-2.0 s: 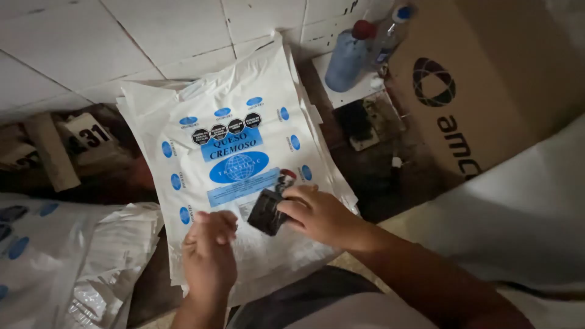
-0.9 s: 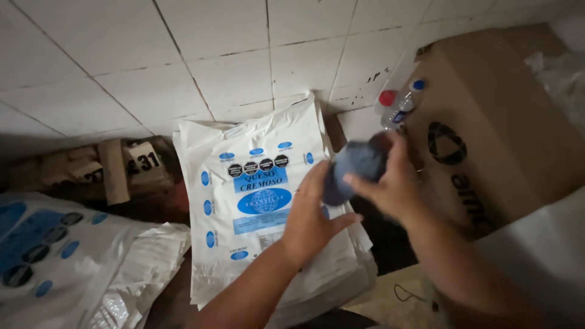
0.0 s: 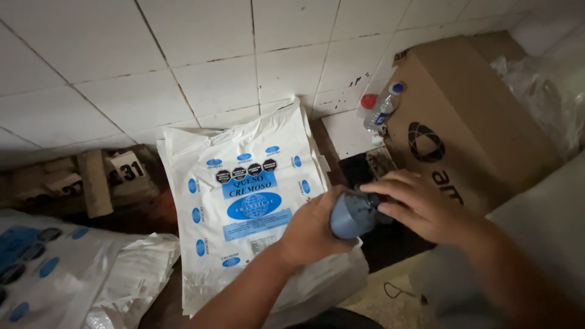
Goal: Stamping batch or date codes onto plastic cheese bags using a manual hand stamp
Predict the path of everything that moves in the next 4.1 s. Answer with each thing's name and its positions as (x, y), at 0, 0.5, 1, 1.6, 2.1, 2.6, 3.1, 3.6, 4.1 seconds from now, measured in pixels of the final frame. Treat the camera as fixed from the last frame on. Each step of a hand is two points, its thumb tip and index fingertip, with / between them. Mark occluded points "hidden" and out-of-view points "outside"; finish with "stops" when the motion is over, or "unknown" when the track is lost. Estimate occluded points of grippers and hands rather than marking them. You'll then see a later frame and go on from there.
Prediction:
blue ink bottle: (351, 215) (356, 220) (356, 222) (359, 224) (355, 226) (355, 228) (355, 228) (351, 229) (348, 227)
red bottle cap with applicator stick: (375, 201) (387, 210) (389, 208) (397, 206) (421, 199) (495, 191) (472, 206) (495, 194) (478, 194)
left hand: (356, 244)/(348, 187) (352, 244)/(343, 191) (353, 246)/(343, 193) (360, 246)/(350, 195) (358, 251)/(345, 199) (359, 252)/(347, 202) (358, 252)/(344, 200) (357, 252)/(340, 201) (354, 250)/(339, 200)
right hand: (380, 198)/(364, 186) (387, 223)/(375, 190) (381, 210)/(378, 201) (382, 206)/(380, 194) (411, 210)/(398, 187) (486, 206)/(476, 172) (474, 221)/(458, 196) (500, 209)/(484, 182) (483, 208)/(462, 188)

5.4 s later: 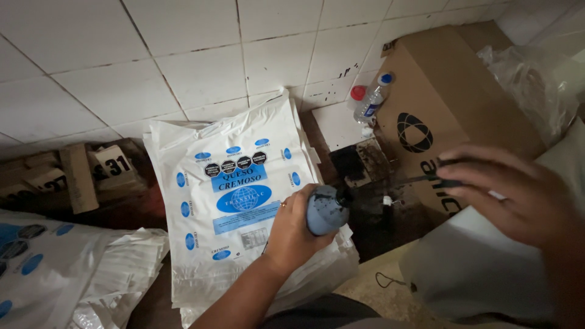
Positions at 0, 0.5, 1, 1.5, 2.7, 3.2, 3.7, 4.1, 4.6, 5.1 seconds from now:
blue ink bottle: (326, 209) (326, 210) (326, 210) (327, 210) (324, 259) (324, 257) (323, 256) (322, 257) (322, 257) (314, 242)
red bottle cap with applicator stick: (450, 173) (450, 173) (446, 174) (441, 173) (388, 148) (384, 153) (384, 155) (389, 153) (390, 155) (450, 210)
left hand: (333, 234)/(317, 187) (334, 233)/(315, 187) (335, 232)/(317, 189) (335, 232)/(315, 188) (331, 281)/(317, 229) (333, 279)/(316, 227) (329, 279)/(316, 226) (327, 282)/(314, 227) (325, 284)/(312, 227) (325, 268)/(304, 213)
right hand: (456, 191)/(444, 170) (455, 190)/(444, 170) (456, 191)/(438, 169) (447, 189)/(433, 169) (388, 156)/(381, 141) (381, 159)/(373, 145) (381, 162)/(372, 146) (387, 159)/(379, 146) (392, 162)/(382, 145) (450, 229)/(439, 185)

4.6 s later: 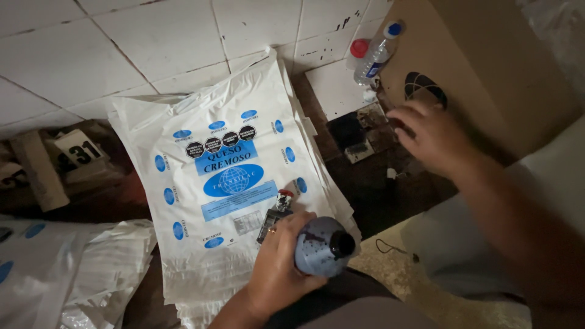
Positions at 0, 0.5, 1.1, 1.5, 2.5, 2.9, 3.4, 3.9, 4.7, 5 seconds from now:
metal date stamp with red knob: (275, 218) (275, 218) (275, 218) (275, 218) (275, 218) (275, 218) (275, 218) (275, 218) (338, 149) (369, 133)
blue ink bottle: (322, 247) (314, 231) (322, 229) (321, 226) (321, 231) (320, 231) (335, 110) (335, 74) stops
red bottle cap with applicator stick: (397, 123) (480, 205) (352, 221) (350, 220) (351, 222) (350, 227) (361, 88) (349, 43) stops
left hand: (326, 275)/(310, 216) (326, 259)/(300, 202) (326, 261)/(307, 204) (317, 254)/(305, 201) (310, 261)/(307, 209) (309, 260)/(305, 209) (282, 258)/(261, 222) (278, 271)/(249, 235) stops
right hand: (399, 132)/(388, 112) (478, 228)/(467, 175) (364, 244)/(337, 216) (358, 237)/(338, 216) (344, 232)/(360, 230) (345, 250)/(341, 229) (346, 104)/(349, 89) (328, 54)/(344, 15) (357, 133)/(366, 117) (383, 112)/(390, 98)

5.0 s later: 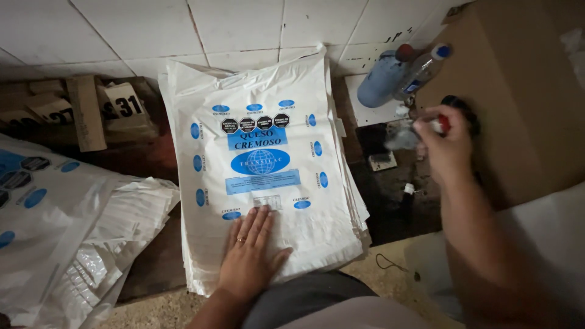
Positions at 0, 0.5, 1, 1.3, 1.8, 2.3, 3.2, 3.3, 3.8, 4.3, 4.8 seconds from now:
metal date stamp with red knob: (413, 134) (391, 136) (385, 141) (398, 132) (311, 177) (283, 182) (361, 172) (360, 176) (372, 177) (340, 200) (322, 216)
left hand: (291, 251)/(270, 211) (289, 253)/(269, 212) (289, 253)/(269, 212) (287, 251)/(270, 211) (295, 202)/(295, 169) (294, 211)/(277, 159) outside outside (286, 253)/(274, 250) (339, 250)/(315, 191) (337, 224)/(319, 195)
right hand: (419, 124)/(428, 113) (393, 140)/(403, 118) (385, 144)/(397, 127) (407, 131)/(419, 118) (315, 178)/(328, 154) (284, 186)/(291, 162) (377, 174)/(392, 156) (375, 178)/(391, 162) (387, 178)/(403, 161) (368, 185)/(356, 198) (347, 202)/(327, 193)

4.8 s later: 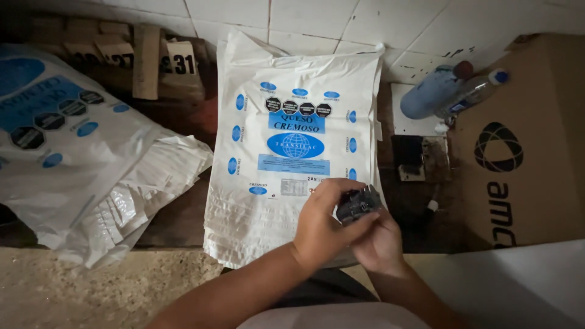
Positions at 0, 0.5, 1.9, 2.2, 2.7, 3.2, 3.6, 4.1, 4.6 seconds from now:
metal date stamp with red knob: (358, 206) (356, 207) (417, 203) (396, 203) (328, 180) (352, 166) (364, 169) (334, 195) (385, 179)
left hand: (373, 216)/(362, 184) (371, 216)/(360, 190) (295, 205)/(294, 204) (289, 189)/(291, 185) (287, 183)/(284, 180) (296, 221)/(306, 211) (290, 204)/(294, 198) (289, 197)/(289, 194) (288, 208)/(292, 203)
right hand: (377, 201)/(359, 188) (372, 204)/(358, 195) (451, 202)/(441, 187) (427, 197)/(431, 181) (323, 188)/(337, 169) (359, 162)/(374, 146) (371, 168)/(387, 151) (329, 201)/(341, 183) (402, 178)/(416, 161)

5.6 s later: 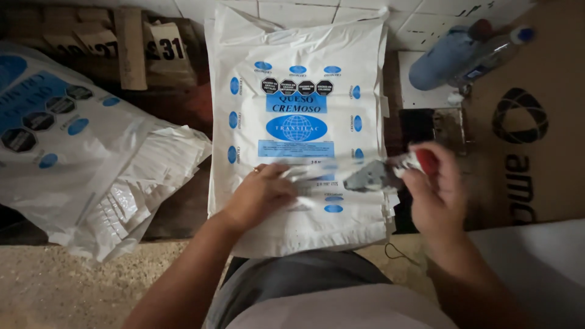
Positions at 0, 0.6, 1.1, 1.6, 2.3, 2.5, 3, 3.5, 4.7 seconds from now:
metal date stamp with red knob: (384, 173) (338, 176) (467, 119) (435, 127) (440, 159) (434, 179) (338, 184) (371, 173) (387, 200)
left hand: (292, 199)/(296, 196) (291, 234)/(298, 227) (292, 214)/(291, 209) (285, 244)/(305, 204) (289, 212)/(286, 207) (290, 206)/(274, 205) (277, 187)/(273, 181) (278, 203)/(297, 198) (285, 195)/(289, 193)
right hand: (404, 172)/(415, 152) (338, 182)/(346, 161) (481, 121)/(507, 109) (439, 126)/(452, 112) (470, 163)/(482, 143) (466, 185)/(474, 165) (332, 194)/(346, 171) (381, 178)/(397, 158) (398, 205)/(416, 180)

